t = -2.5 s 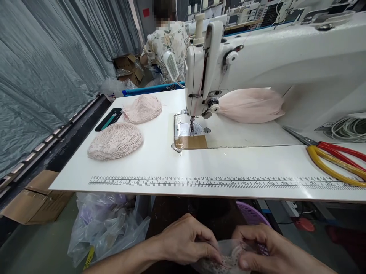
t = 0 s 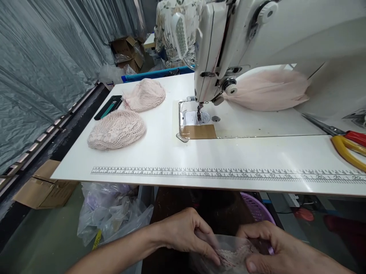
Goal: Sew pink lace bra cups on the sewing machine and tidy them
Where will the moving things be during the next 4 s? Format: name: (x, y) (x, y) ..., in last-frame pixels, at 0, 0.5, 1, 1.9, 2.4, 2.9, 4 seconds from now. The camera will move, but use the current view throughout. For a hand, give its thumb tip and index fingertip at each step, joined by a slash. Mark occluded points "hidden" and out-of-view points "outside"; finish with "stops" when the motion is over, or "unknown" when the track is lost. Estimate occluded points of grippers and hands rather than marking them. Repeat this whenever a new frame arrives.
pink lace bra cup with mesh lining: (230, 256) (227, 255) (223, 258) (226, 261) (224, 263) (221, 273) (217, 260)
left hand: outside/(227, 257) outside/(227, 255) (228, 271)/(222, 259) outside/(227, 263) (226, 273)/(221, 261) outside/(220, 273) outside/(212, 264)
right hand: (236, 265)/(247, 264) (232, 253)/(244, 267) (231, 260)/(246, 269) (229, 264)/(239, 268) (231, 259)/(249, 264) (230, 273)/outside (229, 269)/(233, 266)

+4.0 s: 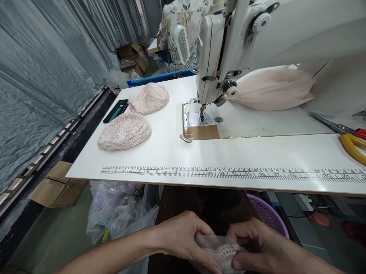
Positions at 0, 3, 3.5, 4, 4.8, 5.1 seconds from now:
pink lace bra cup with mesh lining: (222, 255) (177, 241) (178, 237) (120, 172) (148, 99) (146, 100)
left hand: outside/(217, 260) (157, 242)/(172, 241) (144, 261)/(174, 243) (26, 167)/(93, 155) (129, 102)/(130, 94) (126, 137)/(131, 129)

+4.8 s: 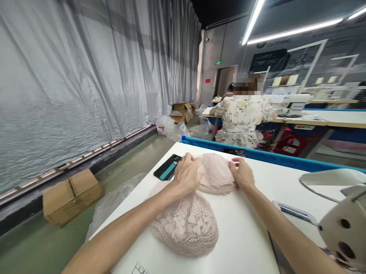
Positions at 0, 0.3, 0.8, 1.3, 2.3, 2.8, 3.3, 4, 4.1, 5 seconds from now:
pink lace cup piece: (186, 222) (186, 222) (176, 220) (183, 224) (181, 224) hidden hidden hidden hidden hidden
left hand: (202, 174)/(204, 164) (199, 243)/(208, 231) (213, 248)/(217, 235) (196, 219)/(201, 227) (197, 234)/(184, 237) unknown
right hand: (231, 159)/(234, 158) (223, 193)/(221, 194) (212, 229)/(222, 242) (217, 243)/(213, 233) (215, 232)/(208, 223) unknown

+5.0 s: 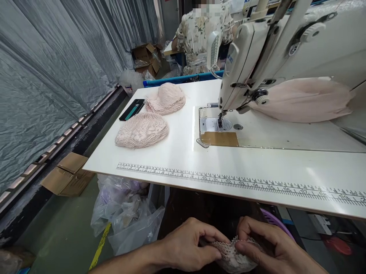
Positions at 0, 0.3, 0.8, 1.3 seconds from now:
pink lace cup piece: (233, 255) (237, 251) (245, 256) (243, 264)
left hand: (222, 255)/(232, 246) (241, 268)/(233, 248) (247, 264)/(239, 255) (235, 267)/(233, 259)
right hand: (233, 237)/(245, 252) (234, 237)/(247, 252) (236, 240)/(248, 254) (245, 271)/(247, 264)

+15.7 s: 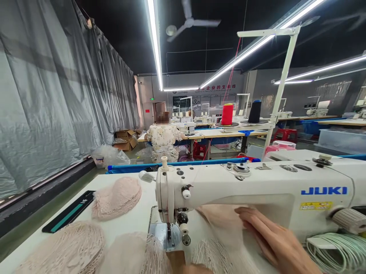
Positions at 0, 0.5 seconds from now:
sheer pink mesh lining piece: (229, 222) outside

